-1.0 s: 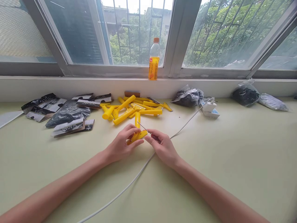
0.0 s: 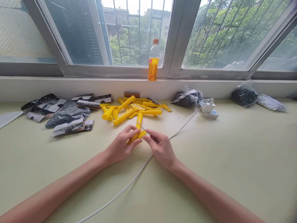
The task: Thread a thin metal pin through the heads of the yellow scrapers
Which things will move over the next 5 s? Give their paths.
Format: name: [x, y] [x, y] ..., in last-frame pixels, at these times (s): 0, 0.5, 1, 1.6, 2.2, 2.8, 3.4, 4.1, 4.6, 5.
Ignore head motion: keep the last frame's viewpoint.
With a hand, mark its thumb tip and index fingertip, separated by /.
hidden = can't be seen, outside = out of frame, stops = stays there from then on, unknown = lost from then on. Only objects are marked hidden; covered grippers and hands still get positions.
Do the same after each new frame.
yellow plastic scraper: [139, 128] [138, 126] [140, 126] [140, 126] [139, 126] [140, 124] [139, 127] [136, 124] [138, 122] [148, 120]
thin metal pin tool: [148, 133] [147, 131] [150, 135] [150, 136] [148, 133] [160, 127] [154, 129] [155, 139] [154, 140] [152, 140]
left hand: [141, 140]/[144, 135] [133, 129]/[138, 127] [134, 130]/[138, 126] [134, 130]/[138, 127] [131, 129]/[136, 126] [137, 136]/[140, 130] [141, 141]/[143, 133] [141, 141]/[142, 133] [139, 141]/[144, 138] [136, 143]/[147, 141]
right hand: [145, 136]/[143, 133] [150, 135]/[145, 136] [153, 138]/[149, 141] [152, 138]/[148, 142] [152, 134]/[147, 137] [159, 128]/[156, 132] [156, 131]/[153, 134] [155, 140]/[153, 144] [154, 142]/[153, 146] [151, 136]/[148, 145]

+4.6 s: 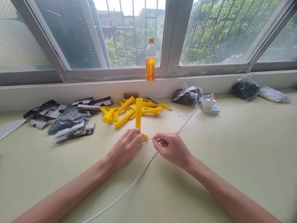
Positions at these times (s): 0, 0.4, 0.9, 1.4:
yellow plastic scraper: [138, 123] [148, 120] [130, 122] [137, 124]
thin metal pin tool: [155, 140] [154, 140] [156, 130] [151, 130]
left hand: [141, 142]/[145, 139] [137, 144]/[149, 141] [136, 131]/[132, 125] [142, 141]/[139, 138]
right hand: [155, 141]/[155, 146] [152, 136]/[150, 145] [156, 133]/[157, 139] [153, 133]/[151, 139]

